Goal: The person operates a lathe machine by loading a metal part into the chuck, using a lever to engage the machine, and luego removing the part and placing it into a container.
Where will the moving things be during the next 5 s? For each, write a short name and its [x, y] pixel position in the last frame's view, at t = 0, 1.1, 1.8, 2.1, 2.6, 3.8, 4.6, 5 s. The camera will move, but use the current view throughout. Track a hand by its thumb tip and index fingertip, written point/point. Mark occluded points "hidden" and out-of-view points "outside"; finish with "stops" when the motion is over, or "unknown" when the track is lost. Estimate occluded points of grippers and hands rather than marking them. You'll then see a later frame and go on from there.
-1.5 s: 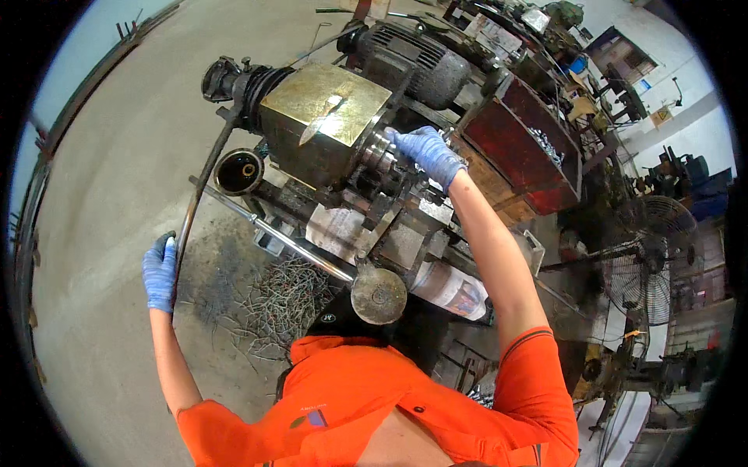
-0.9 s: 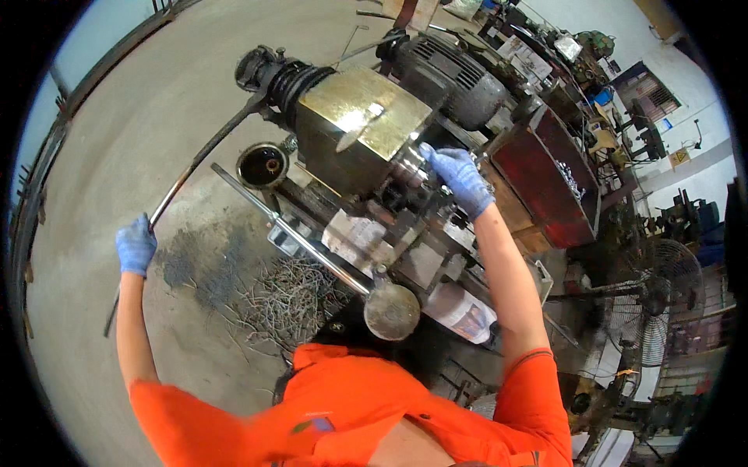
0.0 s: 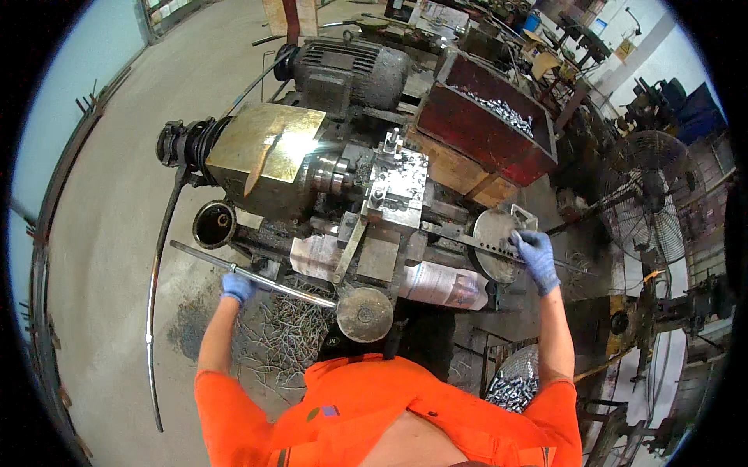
straight steel feed lever: [568, 266] [541, 315] [535, 332] [532, 330] [525, 337] stops
lathe carriage with tool block: [396, 187] [387, 180] [388, 182] [385, 181] [369, 179] [364, 181] stops
left hand: [252, 280]/[249, 276] [239, 234]/[233, 233] [233, 231]/[226, 229] [235, 231]/[227, 230] [231, 231]/[226, 230] stops
right hand: [512, 235]/[511, 239] [548, 334]/[553, 342] [540, 381]/[550, 386] [541, 383]/[549, 388] [535, 390]/[543, 392] [534, 393]/[542, 394] [533, 394]/[539, 398] [533, 396]/[538, 398]

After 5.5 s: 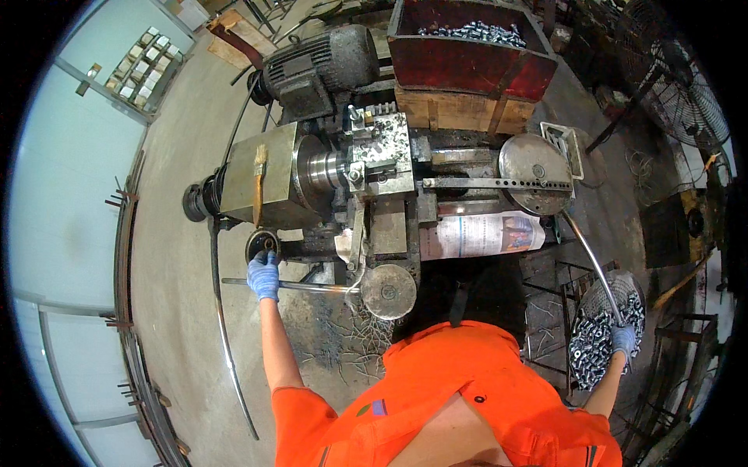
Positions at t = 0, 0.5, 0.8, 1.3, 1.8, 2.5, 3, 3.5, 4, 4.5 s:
straight steel feed lever: [596, 267] [596, 268] [596, 268] [595, 269] [598, 279] [598, 157] [608, 156] stops
left hand: [272, 253]/[267, 252] [274, 252]/[265, 252] [273, 253]/[265, 252] [271, 254]/[266, 252] [274, 251]/[266, 252] [280, 257]/[277, 257] [292, 290]/[288, 290] [325, 278]/[318, 280] [296, 296]/[288, 291] [217, 332]/[208, 330]
right hand: [616, 328]/[625, 330] [615, 328]/[623, 332] [613, 329]/[622, 333] [611, 331]/[620, 334] [600, 297]/[613, 293] [599, 159]/[608, 146] [586, 238]/[600, 230] [566, 248]/[575, 245] [492, 166]/[496, 154] [333, 190]/[345, 175]

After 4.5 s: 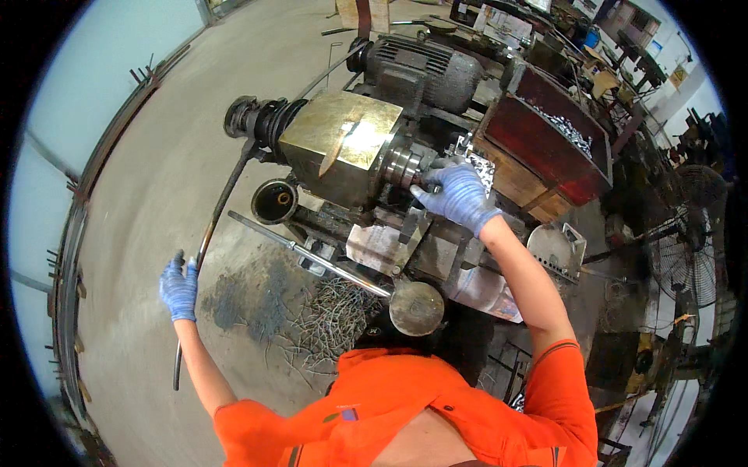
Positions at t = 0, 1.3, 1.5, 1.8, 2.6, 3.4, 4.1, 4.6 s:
long bent steel clamping lever: [205, 245] [238, 236] [227, 265] stops
wooden-handled brush: [340, 140] [340, 140] [340, 140] [340, 140] [399, 194] hidden hidden hidden
left hand: [190, 260]/[180, 252] [247, 249]/[228, 235] [279, 214]/[258, 189] [341, 164]/[328, 139] [396, 213]/[398, 197] [301, 185]/[296, 177] [333, 233]/[326, 226] [331, 234]/[326, 226]
right hand: [416, 190]/[428, 182] [405, 193]/[422, 187] [442, 178]/[457, 170] [566, 166]/[580, 149] [547, 287]/[552, 278] [582, 382]/[581, 386] [534, 395]/[540, 399] [576, 388]/[573, 380]

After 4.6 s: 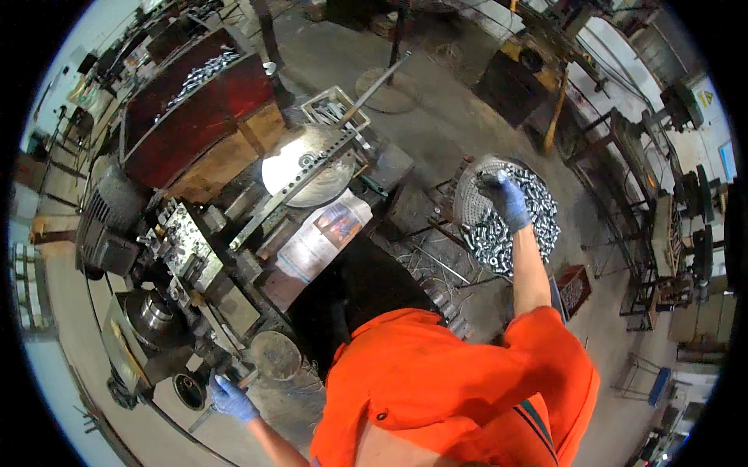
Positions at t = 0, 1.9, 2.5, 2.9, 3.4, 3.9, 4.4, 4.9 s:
long bent steel clamping lever: [187, 434] [205, 455] [187, 466] outside stops
straight steel feed lever: [379, 82] [379, 82] [379, 82] [379, 82] [385, 83] [432, 111] [455, 152] [455, 157]
lathe carriage with tool block: [189, 245] [189, 245] [189, 245] [189, 245] [211, 226] stops
round feed wheel with perforated link: [309, 166] [309, 166] [309, 166] [309, 166] [331, 140] [339, 140] [348, 132] [347, 133]
small shiny metal part: [485, 177] [146, 319] [155, 317] [155, 317] [155, 317] [155, 317] hidden hidden
left hand: [217, 377]/[214, 373] [259, 464]/outside [215, 465]/[208, 465] [253, 376]/[252, 379] [227, 409]/[224, 409] [198, 381]/[198, 385] [193, 386]/[196, 390] [191, 386]/[193, 389]
right hand: [501, 174]/[489, 174] [147, 312]/[162, 292] [151, 267]/[157, 253] [308, 138]/[313, 136] [387, 101]/[384, 79] [419, 121]/[425, 107] [506, 178]/[518, 170] [509, 182]/[519, 178]

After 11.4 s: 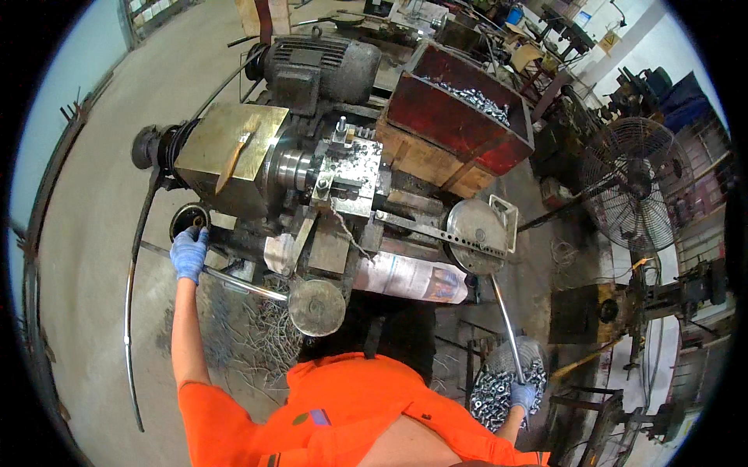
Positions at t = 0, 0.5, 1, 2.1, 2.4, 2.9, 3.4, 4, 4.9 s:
long bent steel clamping lever: [130, 280] [130, 280] [130, 280] [130, 280] [130, 280] [130, 280] [130, 280] [130, 280] [131, 265]
straight steel feed lever: [510, 329] [515, 324] [534, 249] stops
small shiny metal part: hidden hidden [307, 173] [307, 173] [307, 173] [307, 173] [307, 173] [307, 173] [321, 158]
left hand: [204, 230]/[198, 230] [202, 230]/[195, 230] [208, 230]/[203, 233] [212, 229]/[208, 230] [208, 229]/[205, 229] [209, 273]/[206, 272] [245, 281]/[237, 282] [182, 275]/[178, 265] [131, 284]/[125, 288]
right hand: [515, 383]/[523, 387] [508, 323]/[524, 315] [518, 252]/[538, 239] [487, 329]/[504, 322] [445, 370]/[459, 369] [443, 375]/[447, 373] [442, 349]/[446, 349] [361, 167]/[367, 177] [314, 159]/[328, 158]

